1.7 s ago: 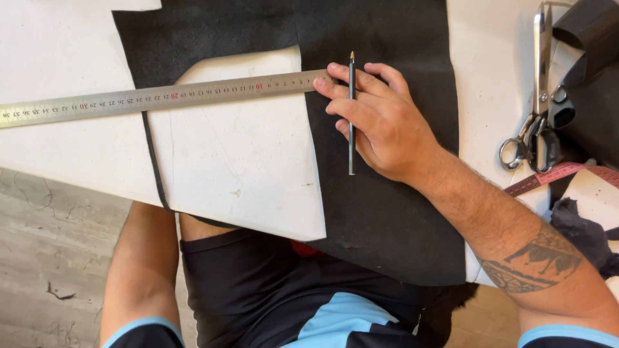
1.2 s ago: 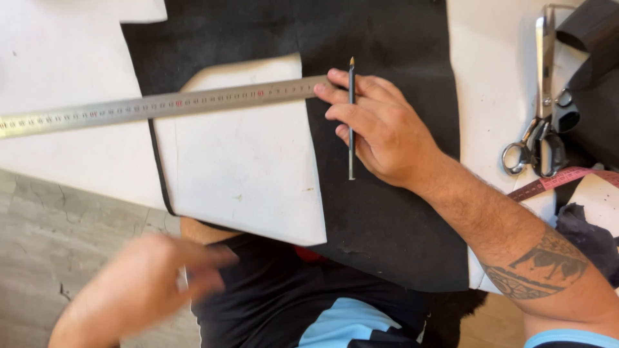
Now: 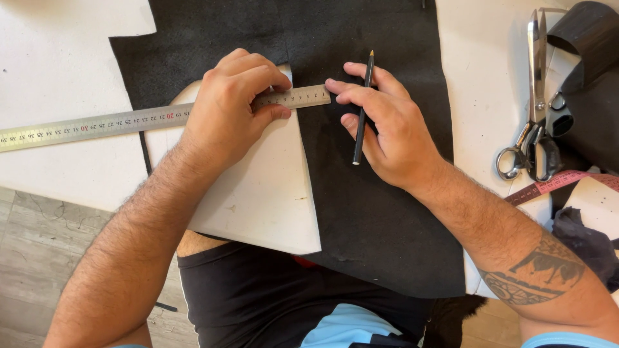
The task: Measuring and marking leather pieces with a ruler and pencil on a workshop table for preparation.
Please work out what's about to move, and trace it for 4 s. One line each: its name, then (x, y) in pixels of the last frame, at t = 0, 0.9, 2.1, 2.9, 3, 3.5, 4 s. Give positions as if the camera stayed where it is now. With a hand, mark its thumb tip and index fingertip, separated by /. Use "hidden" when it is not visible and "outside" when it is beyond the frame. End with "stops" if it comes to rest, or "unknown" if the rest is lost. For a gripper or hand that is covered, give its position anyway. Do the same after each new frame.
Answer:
steel ruler: (162, 118) (161, 118) (162, 118) (164, 117) (163, 116) (158, 121) (110, 15)
black pen: (364, 108) (415, 86) (359, 30) (378, 28) (388, 23) (404, 7) (401, 12)
left hand: (289, 112)/(283, 91) (291, 109)/(297, 99) (294, 108)/(299, 101) (294, 106)/(299, 97) (290, 107)/(296, 87) (294, 92)/(296, 90) outside
right hand: (344, 112)/(337, 99) (399, 82)/(379, 56) (332, 38)/(339, 63) (359, 27)/(353, 57) (374, 12)/(365, 47) (383, 6)/(368, 39) (383, 9)/(368, 43)

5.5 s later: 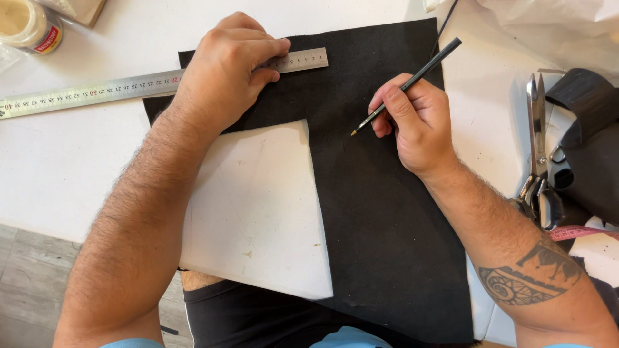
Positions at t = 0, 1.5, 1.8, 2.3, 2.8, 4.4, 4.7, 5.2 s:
steel ruler: (166, 82) (166, 83) (168, 82) (168, 82) (167, 81) hidden (308, 230) (348, 205)
black pen: (406, 86) (388, 32) (353, 13) (344, 18) (339, 27) outside outside outside
left hand: (276, 78)/(287, 47) (279, 76)/(288, 55) (280, 75)/(289, 66) stops
right hand: (388, 85)/(375, 109) (382, 15)/(371, 42) outside/(348, 23) outside/(340, 24) (329, 10)/(337, 33) outside outside (380, 346)/outside

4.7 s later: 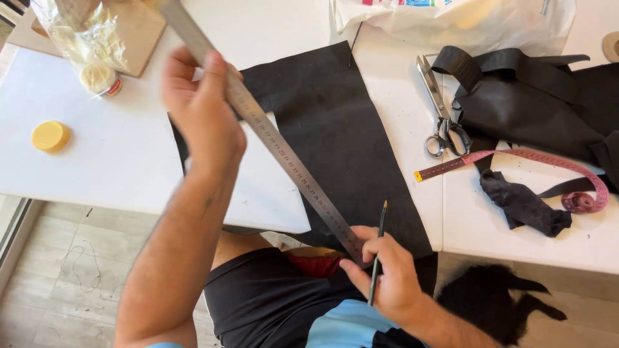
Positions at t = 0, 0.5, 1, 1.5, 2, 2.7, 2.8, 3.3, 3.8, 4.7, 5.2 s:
steel ruler: (265, 130) (310, 155) (301, 147) (302, 148) (301, 144) stops
black pen: (377, 253) (366, 258) (337, 252) (338, 258) (338, 253) (339, 251) (339, 252) (340, 254) stops
left hand: (218, 55)/(208, 58) (279, 97)/(271, 90) (285, 98)/(273, 75) (285, 95)/(275, 70) (280, 95)/(274, 71) (278, 97)/(276, 80) (279, 97)/(277, 78) (280, 97)/(279, 78) (280, 96)/(278, 80) (282, 97)/(278, 80) (283, 100)/(277, 83)
right hand: (344, 264)/(370, 264) (348, 249)/(363, 271) (332, 239)/(339, 258) (337, 245)/(342, 263) (336, 242)/(343, 259) (335, 242)/(344, 260) (334, 242)/(344, 259) (338, 244)/(345, 262) (343, 248)/(348, 263) stops

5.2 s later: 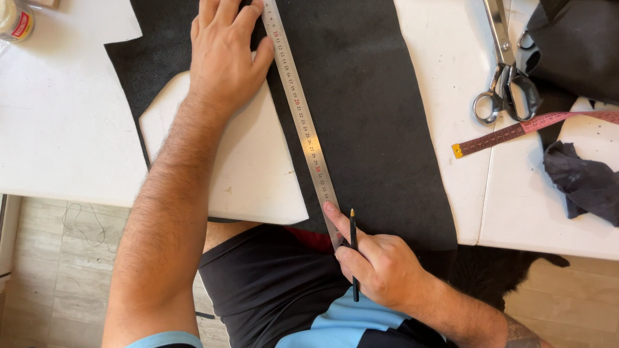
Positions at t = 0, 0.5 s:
left hand: (269, 38)/(258, 9) (296, 80)/(262, 11)

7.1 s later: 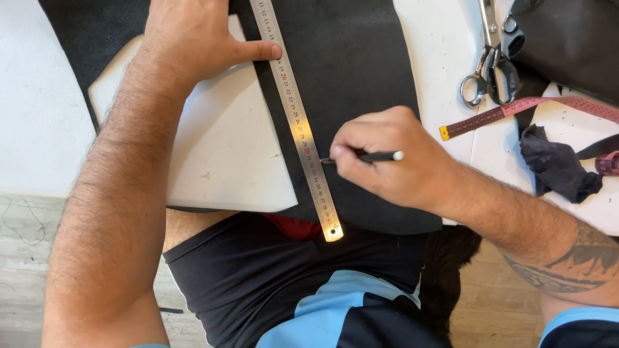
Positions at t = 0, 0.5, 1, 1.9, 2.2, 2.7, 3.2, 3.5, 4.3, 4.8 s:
steel ruler: hidden hidden outside (281, 12) (282, 18) (282, 19) (282, 22) (280, 21) (281, 26) (284, 28)
black pen: (364, 158) (441, 156) (374, 165) (352, 166) (386, 141) (356, 160) (366, 150) (362, 155) (354, 157) (406, 146)
black leather sheet with cutout: (317, 85) (327, 68) (334, 54) stops
right hand: (335, 147)/(345, 163) (428, 186)/(409, 134) (351, 182)/(352, 159) (339, 174)/(331, 161) (371, 145)/(361, 130) (349, 159)/(338, 159) (355, 146)/(347, 150) (350, 151)/(344, 155) (346, 159)/(335, 154) (387, 147)/(373, 132)

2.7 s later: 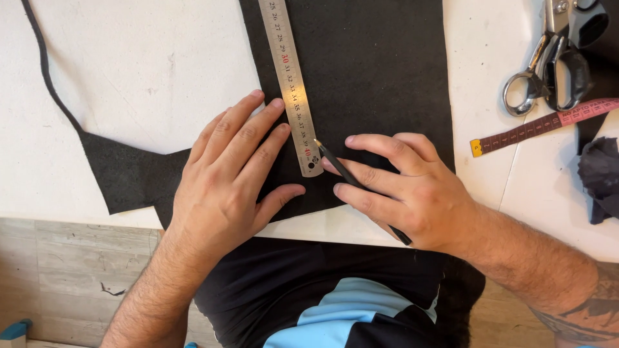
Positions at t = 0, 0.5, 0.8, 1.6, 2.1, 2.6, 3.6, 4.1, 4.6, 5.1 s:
steel ruler: (274, 12) (274, 14) (273, 13) (275, 18) (279, 22) (279, 25) (274, 21) (271, 21) (274, 21) (273, 16)
black pen: (362, 191) (374, 181) (369, 185) (360, 188) (422, 187) (423, 165) (441, 149) (435, 157) (432, 163) (428, 168)
left hand: (308, 180)/(286, 126) (308, 180)/(284, 133) (306, 180)/(286, 127) (305, 183)/(288, 123) (308, 182)/(306, 140) (307, 184)/(302, 142) (284, 177)/(301, 159) (286, 187)/(306, 176) (321, 196)/(304, 158) (320, 197)/(305, 157)
right hand: (353, 190)/(339, 189) (361, 174)/(350, 180) (355, 179)/(347, 185) (350, 190)/(336, 183) (397, 189)/(382, 164) (398, 168)/(378, 155) (420, 152)/(393, 145) (414, 163)/(386, 155) (409, 168)/(381, 156) (403, 173)/(381, 149)

